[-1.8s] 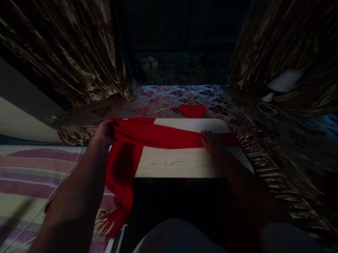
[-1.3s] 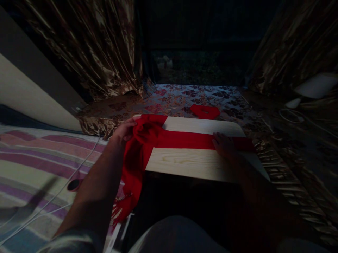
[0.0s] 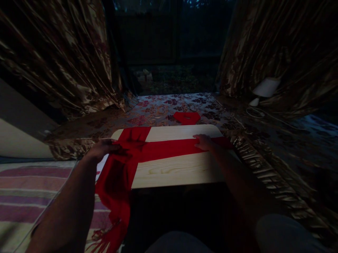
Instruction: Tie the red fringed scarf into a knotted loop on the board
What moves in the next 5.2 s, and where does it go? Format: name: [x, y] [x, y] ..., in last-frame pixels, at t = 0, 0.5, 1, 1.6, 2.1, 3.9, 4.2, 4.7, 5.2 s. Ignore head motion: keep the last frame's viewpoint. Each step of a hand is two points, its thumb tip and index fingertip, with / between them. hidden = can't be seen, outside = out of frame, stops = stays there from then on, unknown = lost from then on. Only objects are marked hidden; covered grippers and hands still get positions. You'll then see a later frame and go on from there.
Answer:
left hand: [122, 147]/[119, 146] [118, 148]/[116, 146] [119, 148]/[116, 148] [111, 147]/[111, 147] [114, 149]/[113, 150] [112, 148]/[112, 145] [109, 141]/[108, 137] [129, 141]/[129, 138] unknown
right hand: [196, 145]/[194, 137] [198, 145]/[192, 140] [205, 136]/[202, 136] [207, 138]/[204, 137] [193, 143]/[191, 139] [204, 149]/[203, 148] [200, 148]/[201, 144] [199, 148]/[200, 142] [203, 144]/[202, 142]

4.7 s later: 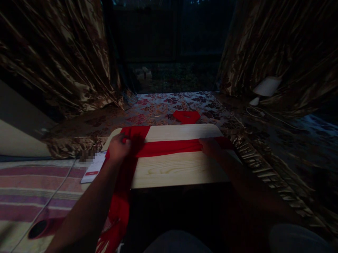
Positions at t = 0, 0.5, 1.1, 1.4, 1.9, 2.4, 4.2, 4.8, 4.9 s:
red fringed scarf: [172, 147] [172, 146] [173, 145] [174, 146] [179, 146] [182, 145] [185, 144] [182, 144] [182, 144]
right hand: [199, 147]/[200, 141] [203, 143]/[201, 141] [201, 142]/[201, 139] [200, 146]/[198, 143] [217, 139]/[215, 138] [226, 139]/[227, 138] [231, 140]/[229, 138] [205, 142]/[206, 135] [206, 141]/[207, 135]

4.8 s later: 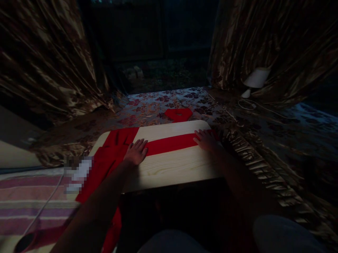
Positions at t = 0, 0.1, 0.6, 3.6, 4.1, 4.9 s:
red fringed scarf: [172, 143] [172, 144] [162, 146] [163, 144] [162, 142] [164, 140]
left hand: [146, 149]/[147, 141] [147, 149]/[147, 141] [146, 150]/[147, 143] [97, 144]/[91, 151] unknown
right hand: [194, 139]/[195, 132] [195, 138]/[197, 131] [164, 147]/[165, 138] [196, 138]/[198, 131] [183, 137]/[186, 131] [174, 138]/[178, 131]

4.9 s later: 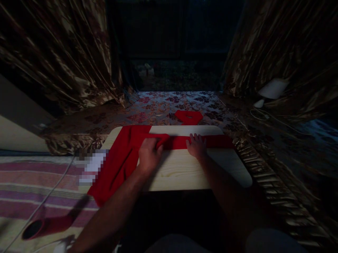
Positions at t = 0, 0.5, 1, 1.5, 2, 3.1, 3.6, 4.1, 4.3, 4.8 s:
left hand: [160, 145]/[160, 143] [188, 175]/[188, 174] [189, 183]/[189, 168] [171, 170]/[165, 154] [151, 156]/[151, 156] [154, 145]/[157, 141] stops
right hand: [188, 141]/[191, 134] [188, 141]/[191, 134] [188, 141]/[191, 134] [188, 141]/[191, 134] [188, 141]/[191, 135] [188, 141]/[191, 135] [178, 151]/[182, 151] [175, 160]/[181, 154] [174, 162]/[180, 156] [181, 169]/[186, 164]

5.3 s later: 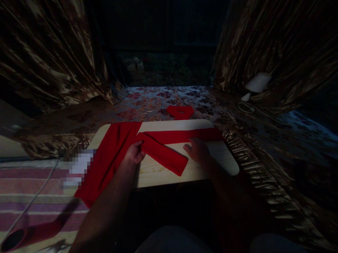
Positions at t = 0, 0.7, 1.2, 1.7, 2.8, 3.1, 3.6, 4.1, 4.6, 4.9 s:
red fringed scarf: [170, 137] [171, 137] [171, 138] [172, 137] [166, 145] [164, 147] [164, 149] [170, 149] [170, 146] [170, 143]
right hand: [185, 146]/[188, 141] [203, 141]/[209, 133] [197, 140]/[201, 134] [217, 135]/[217, 130] [156, 180]/[145, 170] [155, 198]/[147, 192] [176, 138]/[175, 135] [183, 140]/[181, 138] [186, 135]/[187, 130] [169, 163]/[161, 152]

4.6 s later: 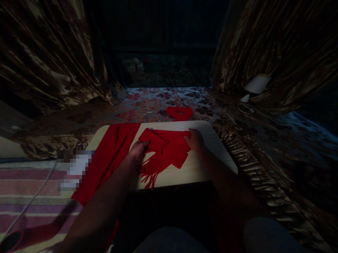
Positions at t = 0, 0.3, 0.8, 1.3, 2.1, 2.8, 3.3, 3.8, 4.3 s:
left hand: [151, 142]/[149, 140] [152, 142]/[150, 142] [151, 143]/[150, 141] [160, 154]/[159, 153] [169, 148]/[170, 144] [164, 151]/[166, 144] [166, 154]/[166, 147] [170, 149]/[166, 143] [166, 155]/[163, 149]
right hand: [185, 136]/[186, 131] [167, 165]/[159, 153] [172, 139]/[169, 138] [182, 133]/[181, 133] [182, 133]/[181, 132] [175, 134]/[175, 132] unknown

